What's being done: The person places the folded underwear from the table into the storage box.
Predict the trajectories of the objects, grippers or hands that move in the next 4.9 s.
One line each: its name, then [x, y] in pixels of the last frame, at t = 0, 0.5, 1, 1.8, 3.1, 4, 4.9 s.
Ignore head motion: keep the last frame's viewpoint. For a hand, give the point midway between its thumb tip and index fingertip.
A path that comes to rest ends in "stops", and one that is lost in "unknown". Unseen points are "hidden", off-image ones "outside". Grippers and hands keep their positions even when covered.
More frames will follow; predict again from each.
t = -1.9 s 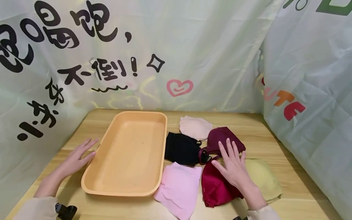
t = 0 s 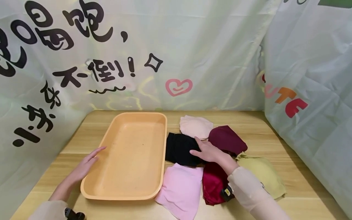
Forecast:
black folded bra: [183, 149] [183, 149] [182, 148] [183, 137] [182, 121] hidden [146, 128]
right hand: [197, 144] [191, 145] [192, 143] [195, 133] [196, 116] unknown

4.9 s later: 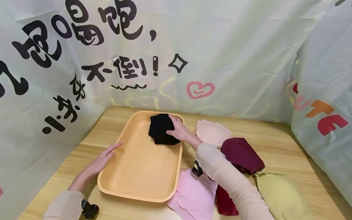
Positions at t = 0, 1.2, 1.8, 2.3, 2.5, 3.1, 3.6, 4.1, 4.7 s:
black folded bra: [164, 129] [159, 132] stops
right hand: [170, 123] [167, 127] [171, 125] [178, 125] [184, 125] [202, 124] [216, 125] [223, 127] [223, 126]

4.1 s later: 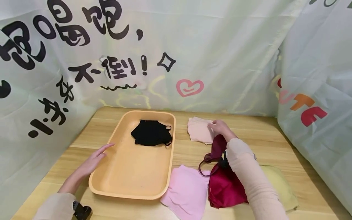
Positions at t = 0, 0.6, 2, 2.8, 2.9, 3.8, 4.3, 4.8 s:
pale peach folded bra: [202, 130] [201, 130] [198, 129] [197, 123] [196, 121] [191, 117] [186, 118] [181, 119]
right hand: [214, 123] [213, 123] [202, 121] [205, 114] [205, 113] [201, 110] [196, 110] [192, 111]

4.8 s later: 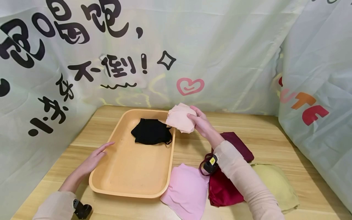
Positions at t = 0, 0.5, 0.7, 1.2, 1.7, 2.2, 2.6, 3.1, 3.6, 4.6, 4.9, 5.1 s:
pale peach folded bra: [181, 118] [177, 119] [175, 119] [168, 119] [160, 122] [155, 124] [154, 126] [154, 127] stops
right hand: [192, 110] [188, 111] [187, 111] [178, 111] [169, 115] [163, 116] [160, 117] [158, 120] [159, 121] [164, 124] [166, 124] [168, 127]

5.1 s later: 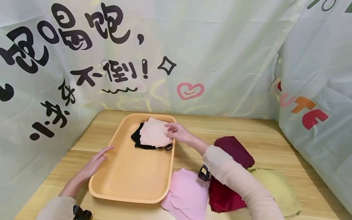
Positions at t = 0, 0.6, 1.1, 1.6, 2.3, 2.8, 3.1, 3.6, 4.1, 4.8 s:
right hand: [168, 130] [174, 133] [181, 134] [190, 134] [202, 132] [210, 131] [216, 131] [227, 132] [237, 134] [245, 136]

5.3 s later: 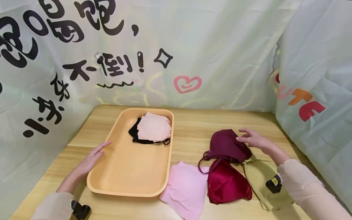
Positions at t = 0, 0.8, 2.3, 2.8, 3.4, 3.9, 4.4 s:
plum folded bra with straps: [229, 145] [229, 145] [229, 143] [228, 140] [225, 139] [221, 136] [220, 128]
right hand: [241, 135] [238, 139] [235, 134] [234, 131] [234, 129] [232, 126] [235, 119]

